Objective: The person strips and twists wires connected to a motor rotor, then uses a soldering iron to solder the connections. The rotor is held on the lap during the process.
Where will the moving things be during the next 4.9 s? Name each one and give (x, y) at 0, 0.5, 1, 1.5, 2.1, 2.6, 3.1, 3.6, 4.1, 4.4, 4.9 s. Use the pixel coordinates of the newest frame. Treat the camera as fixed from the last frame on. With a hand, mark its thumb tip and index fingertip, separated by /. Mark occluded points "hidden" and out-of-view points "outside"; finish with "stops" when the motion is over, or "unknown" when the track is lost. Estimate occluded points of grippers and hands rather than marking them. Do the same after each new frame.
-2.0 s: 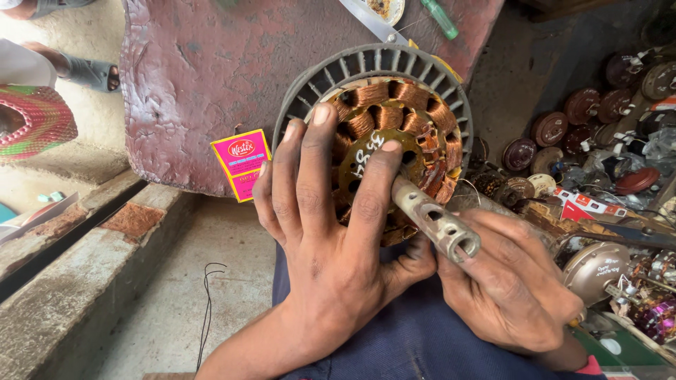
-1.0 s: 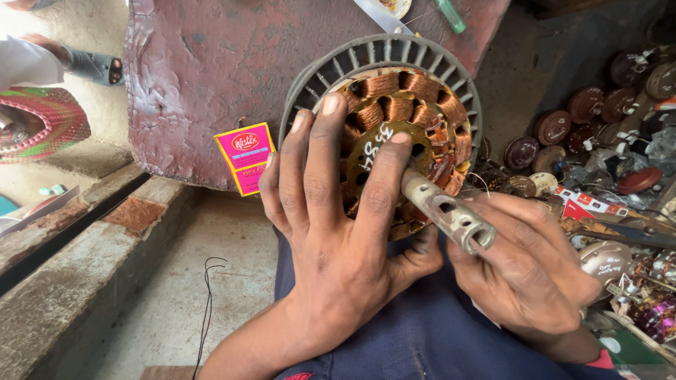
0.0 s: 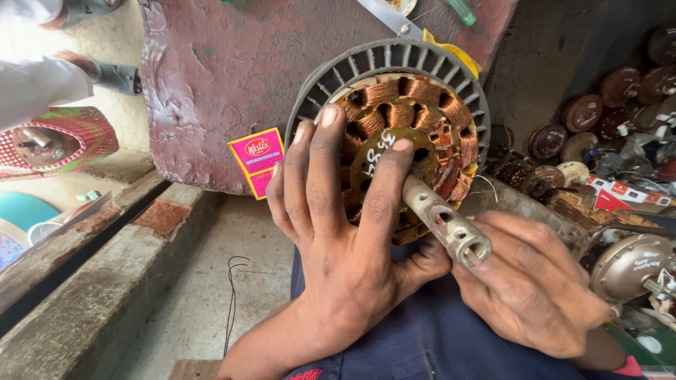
small tan sandpaper piece: hidden hidden hidden (447, 234) hidden hidden hidden hidden (507, 257) (490, 237) (466, 207)
left hand: (456, 223)/(401, 146) (463, 224)/(398, 145) (464, 233)/(396, 148) (461, 237)/(394, 152) (462, 235)/(399, 146) (462, 235)/(401, 147) (464, 236)/(400, 147) (461, 234)/(396, 148) (468, 235)/(402, 146) (467, 231)/(401, 147) (465, 231)/(405, 149)
right hand: (448, 244)/(474, 233) (443, 244)/(474, 230) (446, 248)/(474, 230) (464, 249)/(475, 240) (464, 228)/(469, 221) (458, 231)/(462, 229) (460, 233)/(470, 232) (470, 245)/(483, 240) (479, 253)/(503, 247) (490, 252)/(516, 235) (467, 208)/(498, 197)

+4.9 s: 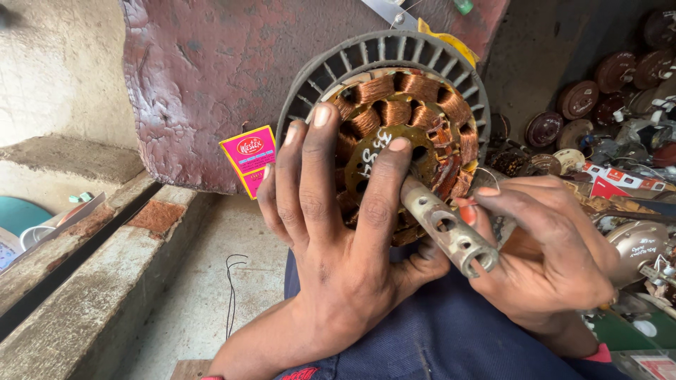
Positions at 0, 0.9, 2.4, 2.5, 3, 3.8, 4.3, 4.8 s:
copper-wound motor rotor with shaft: (396, 161) (393, 161) (382, 161) (381, 161) (384, 161) (388, 161) stops
small tan sandpaper piece: (464, 202) hidden (452, 195) (457, 191) (455, 190) (458, 193) (484, 201) (456, 195)
left hand: (462, 227)/(399, 144) (465, 234)/(393, 143) (437, 215)/(379, 144) (442, 220)/(378, 144) (451, 224)/(380, 145) (455, 226)/(385, 143) (460, 231)/(389, 142) (459, 230)/(389, 142)
right hand: (465, 203)/(496, 191) (449, 203)/(486, 198) (447, 195)/(480, 190) (450, 197)/(482, 191) (453, 202)/(484, 198) (455, 196)/(487, 192) (494, 198)/(530, 189) (466, 212)/(495, 205)

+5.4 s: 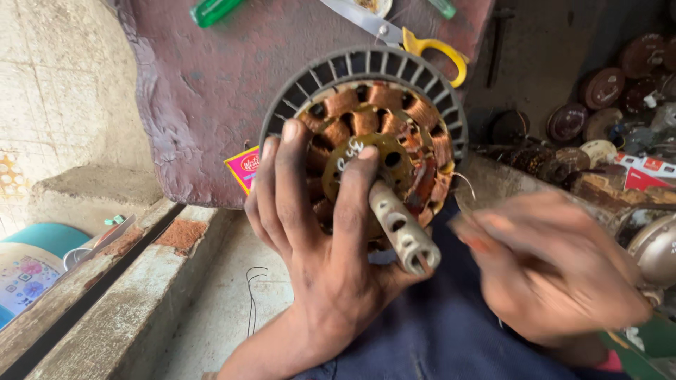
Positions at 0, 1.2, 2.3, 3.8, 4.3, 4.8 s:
copper-wound motor rotor with shaft: (370, 171) (379, 170) (362, 123) (354, 136) stops
grey ribbed plastic spool: (364, 146) (373, 147) (358, 112) (351, 141) stops
small tan sandpaper piece: (465, 220) hidden hidden hidden hidden (408, 143)
left hand: (435, 234)/(365, 156) (436, 237)/(348, 171) (285, 159)/(262, 69) (290, 237)/(262, 231) (338, 231)/(322, 223) (385, 237)/(369, 235)
right hand: (472, 230)/(499, 212) (490, 183)/(499, 166) (376, 125)/(384, 91) (578, 123)/(586, 106) (458, 120)/(457, 101) (410, 147)/(405, 136)

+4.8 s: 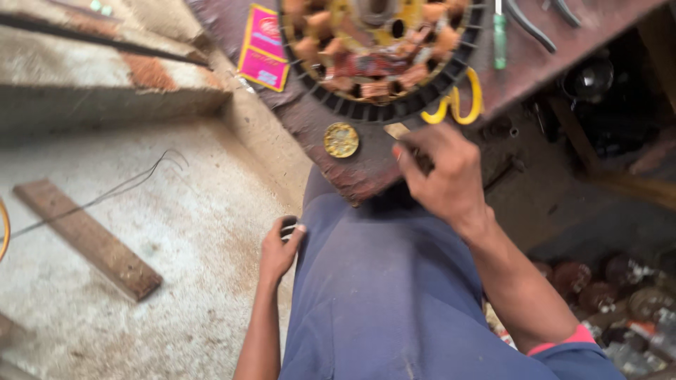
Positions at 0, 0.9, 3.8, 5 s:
left hand: (310, 216)/(298, 207) (256, 227)/(251, 227) (203, 204)/(206, 212) (290, 254)/(299, 248)
right hand: (393, 142)/(398, 129) (496, 7)/outside unknown

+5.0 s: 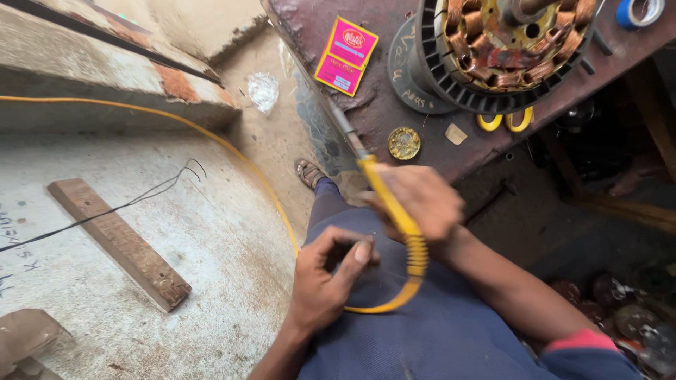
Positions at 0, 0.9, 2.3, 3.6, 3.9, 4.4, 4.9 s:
yellow soldering iron: (375, 177) (468, 199) (467, 203) (503, 196) (507, 200) (556, 224) (549, 224)
short piece of solder wire: (425, 121) (425, 121) (425, 121) hidden hidden hidden (429, 161)
left hand: (361, 248)/(365, 243) (364, 183)/(358, 179) (355, 173)/(351, 171) (391, 51)/(380, 30) (387, 62)/(381, 40) (469, 116)/(488, 88) (400, 172)/(404, 158)
right hand: (367, 193)/(383, 168) (467, 200)/(479, 190) (468, 204)/(478, 195) (524, 189)/(505, 197) (529, 191)/(510, 202) (576, 219)/(557, 224) (569, 219)/(549, 231)

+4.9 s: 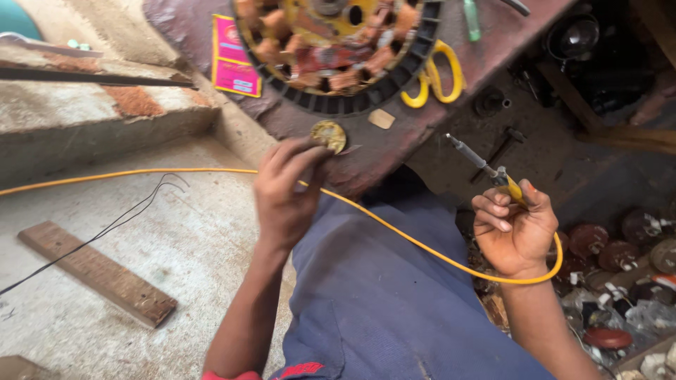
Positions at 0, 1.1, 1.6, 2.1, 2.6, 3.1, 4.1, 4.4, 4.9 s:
yellow soldering iron: (511, 188) (408, 131) (401, 129) (397, 128) (394, 127) (393, 128) (432, 219) (556, 287) (535, 308)
short piece of solder wire: (346, 151) (298, 67) (299, 69) (296, 68) (295, 68) (293, 67) (247, 132) (295, 133) (317, 98)
left hand: (325, 165)/(324, 151) (284, 119)/(285, 115) (286, 117)/(285, 116) (285, 115)/(285, 114) (285, 115)/(284, 115) (284, 113)/(283, 111) (236, 140)/(236, 131) (271, 145)/(268, 128) (306, 119)/(293, 111)
right hand: (533, 179)/(510, 197) (433, 129)/(418, 129) (424, 127)/(410, 125) (421, 125)/(408, 123) (417, 122)/(403, 121) (414, 122)/(402, 120) (459, 212)/(427, 217) (558, 298)/(524, 311) (538, 316)/(512, 318)

